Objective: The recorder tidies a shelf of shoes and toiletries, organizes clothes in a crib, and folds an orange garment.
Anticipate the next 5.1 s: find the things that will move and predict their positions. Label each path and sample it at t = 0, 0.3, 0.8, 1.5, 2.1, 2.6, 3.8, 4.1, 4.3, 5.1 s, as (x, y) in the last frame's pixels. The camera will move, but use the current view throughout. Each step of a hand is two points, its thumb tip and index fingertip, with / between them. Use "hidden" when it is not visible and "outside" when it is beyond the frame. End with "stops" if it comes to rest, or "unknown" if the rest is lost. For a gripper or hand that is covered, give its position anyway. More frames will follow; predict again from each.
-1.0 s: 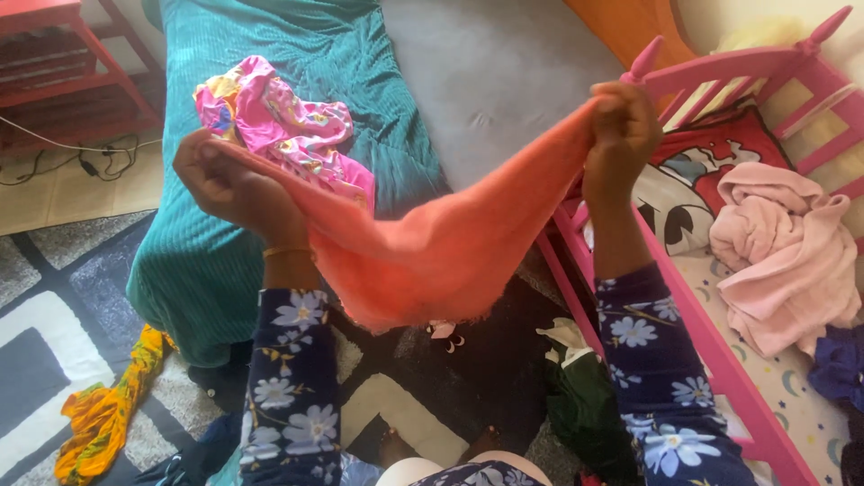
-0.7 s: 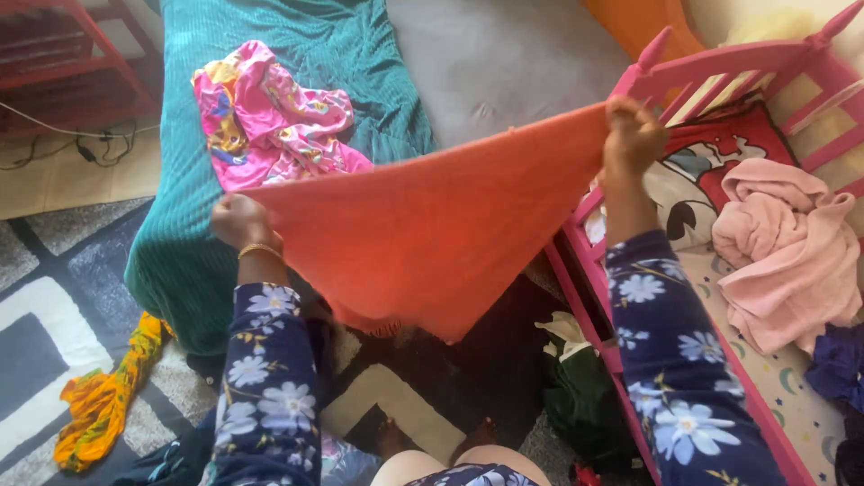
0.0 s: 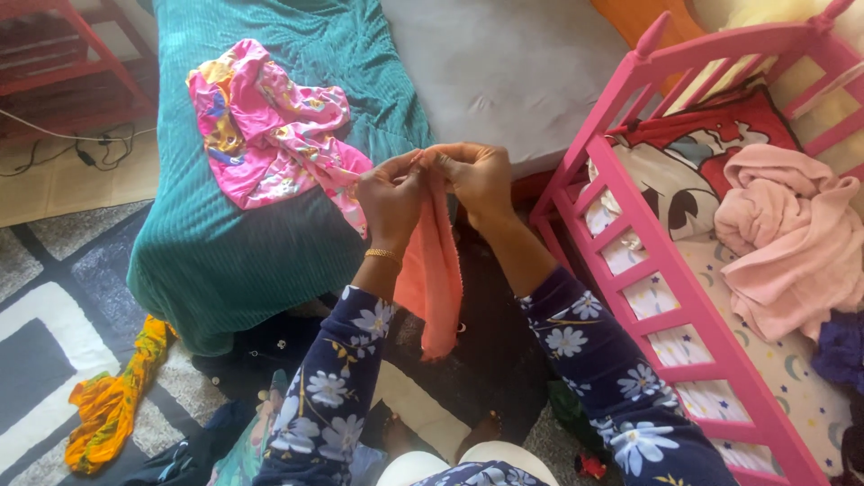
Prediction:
orange fringed cloth: (432, 257) (426, 270) (432, 238) (419, 234) (448, 205) (450, 221) (411, 278) (417, 262) (413, 278) (452, 200)
left hand: (420, 159)/(417, 150) (433, 164)/(425, 145) (414, 173)/(427, 168) (325, 159)/(331, 151) (354, 148)/(359, 142) (366, 156)/(374, 155) (337, 237)/(359, 243) (366, 263)/(379, 257) (361, 271)/(368, 264) (399, 142)/(364, 122)
right hand: (433, 151)/(429, 152) (443, 161)/(428, 149) (460, 206)/(450, 194) (499, 174)/(501, 162) (538, 143)/(541, 142) (531, 160)/(524, 152) (473, 228)/(454, 233) (464, 239)/(453, 236) (456, 250)/(452, 246) (513, 132)/(517, 121)

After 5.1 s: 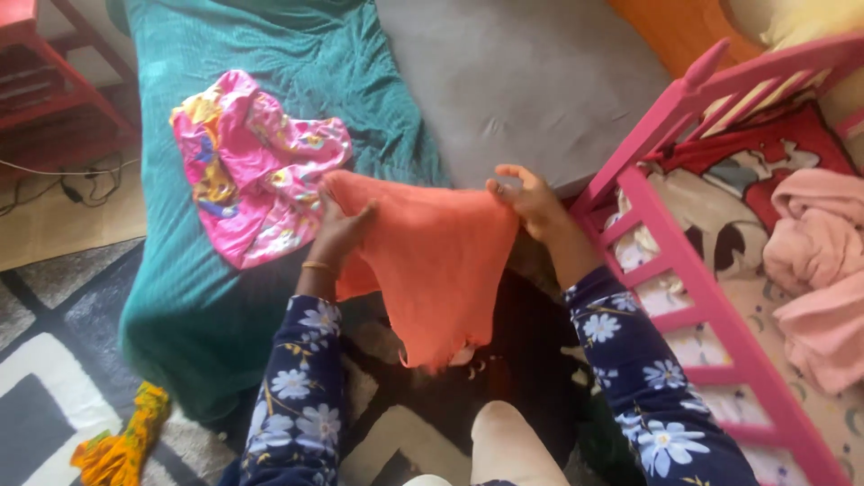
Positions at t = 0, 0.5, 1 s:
orange fringed cloth: (432, 263) (505, 159) (474, 77)
left hand: (371, 207)/(335, 186) (434, 140)/(388, 114) (415, 22)/outside
right hand: (493, 189)/(498, 173) (554, 85)/(558, 64) (556, 20)/outside

